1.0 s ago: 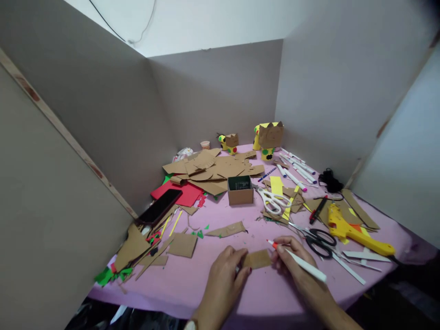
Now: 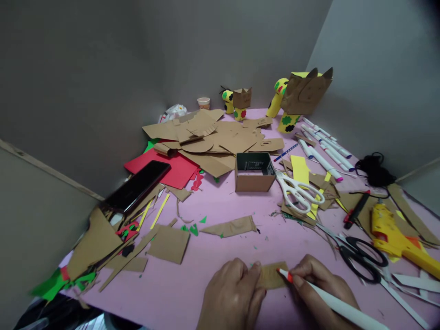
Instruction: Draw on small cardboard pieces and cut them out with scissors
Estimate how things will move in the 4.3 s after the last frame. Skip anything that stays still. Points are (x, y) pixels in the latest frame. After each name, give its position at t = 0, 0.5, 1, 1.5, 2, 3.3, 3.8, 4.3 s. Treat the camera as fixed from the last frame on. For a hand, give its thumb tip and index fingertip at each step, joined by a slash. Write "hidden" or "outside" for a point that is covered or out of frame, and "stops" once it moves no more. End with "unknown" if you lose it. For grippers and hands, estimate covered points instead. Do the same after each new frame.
white marker with orange tip: (333, 302) (324, 300) (321, 300) (325, 301) (331, 301) (335, 303) (337, 304) (298, 304)
right hand: (290, 275)/(295, 291) (288, 274)/(292, 290) (285, 273)/(288, 290) (289, 272)/(291, 287) (294, 270)/(297, 287) (295, 272)/(294, 288) (296, 273)/(297, 290) (278, 282)/(276, 294)

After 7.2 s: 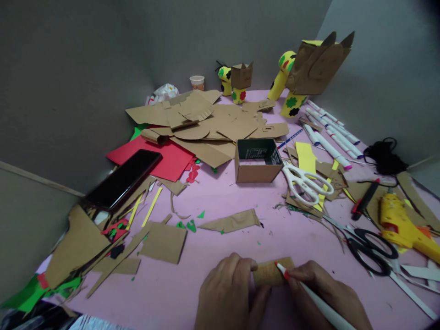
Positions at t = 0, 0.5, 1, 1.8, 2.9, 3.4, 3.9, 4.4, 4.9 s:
white marker with orange tip: hidden (323, 298) (310, 301) (302, 300) (297, 302) (296, 301) (296, 301) (300, 302) (301, 304)

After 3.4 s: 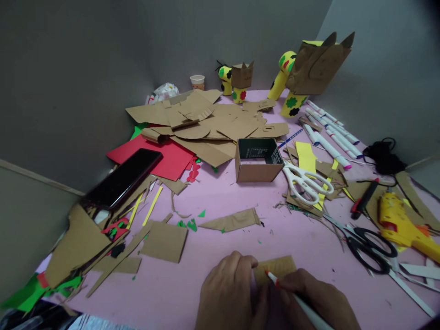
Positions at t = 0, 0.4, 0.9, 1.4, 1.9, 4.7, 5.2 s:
left hand: (259, 286)/(257, 274) (255, 286)/(257, 273) (255, 286)/(257, 274) (256, 285)/(258, 273) (252, 284)/(257, 276) (250, 289)/(257, 269) (250, 292)/(257, 271)

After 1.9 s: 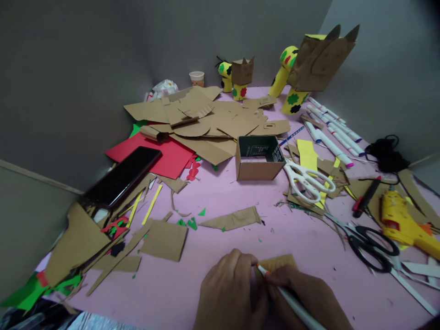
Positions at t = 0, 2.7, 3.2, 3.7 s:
white marker with orange tip: (291, 301) hidden hidden (295, 314)
left hand: (252, 283)/(258, 274) (251, 288)/(257, 268) (251, 291)/(258, 270) (250, 293)/(258, 271)

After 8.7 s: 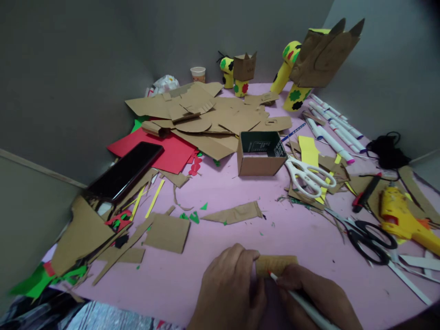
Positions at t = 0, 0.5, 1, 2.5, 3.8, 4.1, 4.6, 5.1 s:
white marker with orange tip: (304, 303) (308, 305) (316, 305) (329, 306) (327, 307) stops
right hand: (285, 289)/(283, 300) (288, 286)/(285, 299) (291, 285)/(289, 293) (303, 287)/(301, 297) (300, 284)/(300, 299) (301, 286)/(302, 302) (299, 287)/(297, 298) (298, 287)/(295, 298)

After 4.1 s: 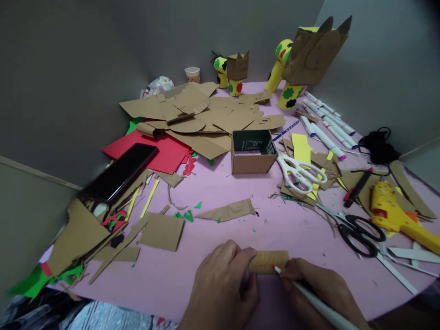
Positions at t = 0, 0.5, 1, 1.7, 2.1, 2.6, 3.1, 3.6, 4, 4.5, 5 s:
white marker with orange tip: (314, 301) (313, 301) (313, 301) (320, 301) (320, 300) (321, 303) (323, 301) (329, 302) (335, 303) (339, 304) (303, 308)
right hand: (291, 281)/(292, 296) (290, 281)/(288, 292) (289, 282)/(286, 292) (294, 282)/(292, 294) (294, 278)/(290, 290) (294, 281)/(295, 298) (295, 279)/(293, 291) (298, 278)/(296, 289) (299, 275)/(299, 290) (301, 274)/(303, 292) (284, 286)/(280, 294)

